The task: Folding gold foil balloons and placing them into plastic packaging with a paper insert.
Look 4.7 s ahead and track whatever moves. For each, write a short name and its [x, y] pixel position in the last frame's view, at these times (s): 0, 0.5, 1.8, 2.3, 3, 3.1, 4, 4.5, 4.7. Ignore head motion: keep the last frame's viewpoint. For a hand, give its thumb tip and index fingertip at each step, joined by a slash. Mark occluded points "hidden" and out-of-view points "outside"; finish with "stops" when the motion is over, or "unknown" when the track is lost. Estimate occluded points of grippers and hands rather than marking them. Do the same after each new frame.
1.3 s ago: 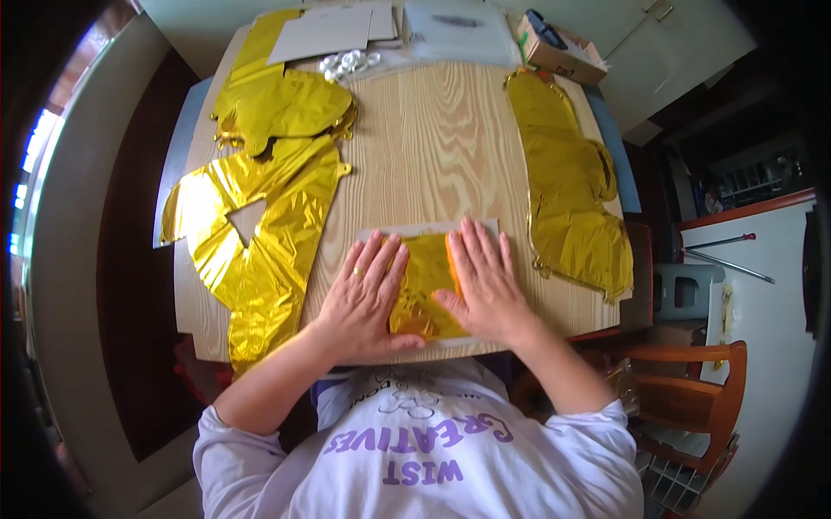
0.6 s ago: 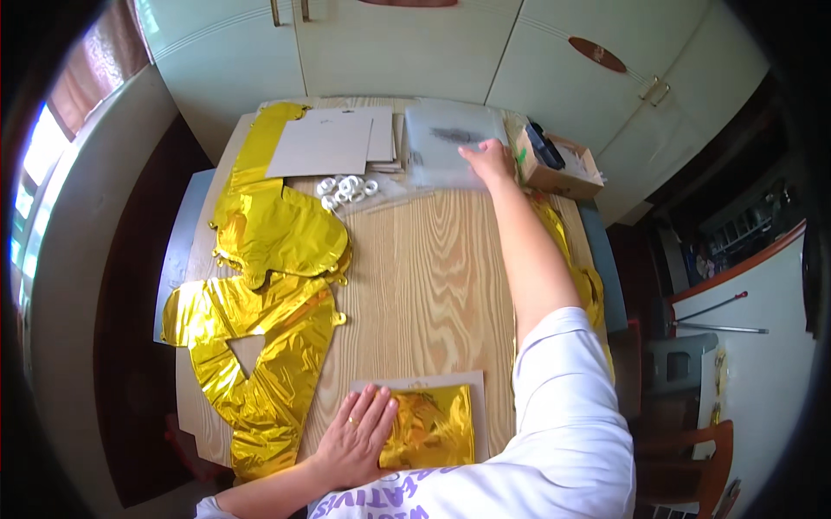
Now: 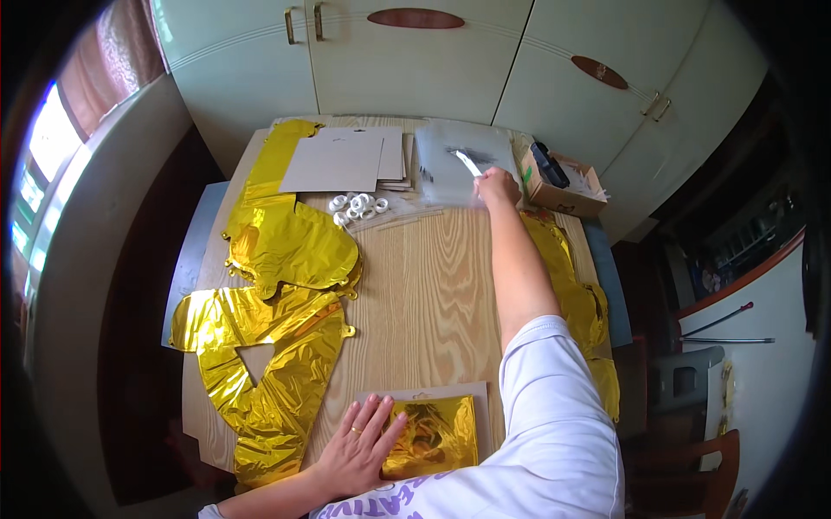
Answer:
clear plastic bag: [462, 163] [462, 164] [423, 289] [405, 332] [400, 320] [407, 321] [418, 302] [458, 340] [438, 346]
left hand: [407, 474]/[402, 416] [391, 423]/[390, 383] [378, 309]/[374, 301] [384, 336]/[379, 323] [388, 341]/[384, 314] [397, 343]/[385, 309] [395, 349]/[412, 331] [413, 361]/[425, 353] [404, 354]/[414, 348]
right hand: [476, 180]/[485, 180] [471, 177]/[488, 175] [462, 312]/[475, 321] [412, 380]/[430, 333] [457, 331]/[434, 316] [453, 338]/[434, 318] [465, 350]/[461, 341] [453, 389]/[462, 365] [450, 414]/[476, 379]

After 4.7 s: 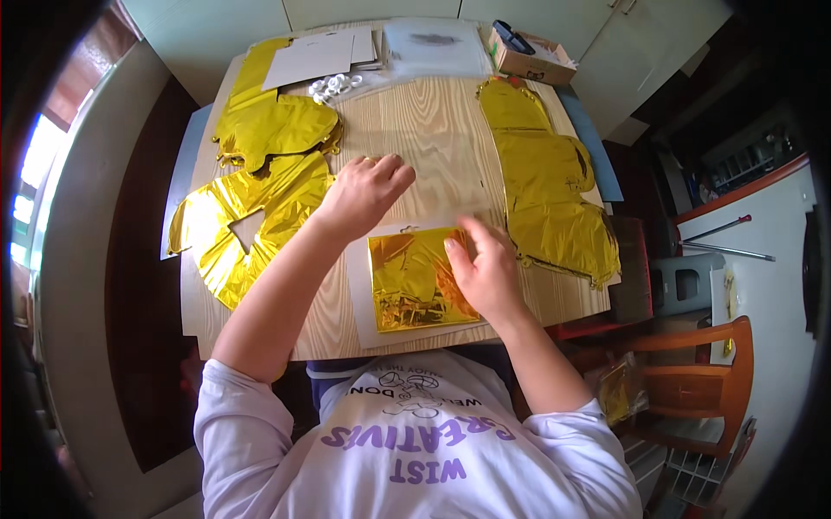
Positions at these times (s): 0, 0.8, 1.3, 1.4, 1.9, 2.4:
folded gold foil balloon on paper card: [422, 279] [422, 279] [493, 344] [494, 351] [458, 312] [455, 307]
clear plastic bag: [422, 175] [401, 204] [393, 212] [397, 213] [404, 228] [408, 228]
left hand: [390, 188]/[398, 178] [386, 256]/[410, 233] [388, 265]/[398, 251] [390, 265]/[403, 249] [392, 280]/[406, 268] [395, 282]/[408, 269]
right hand: [444, 245]/[465, 206] [526, 358]/[530, 364] [511, 371]/[510, 359] [524, 374]/[520, 360] [484, 336]/[477, 319] [468, 341]/[467, 327]

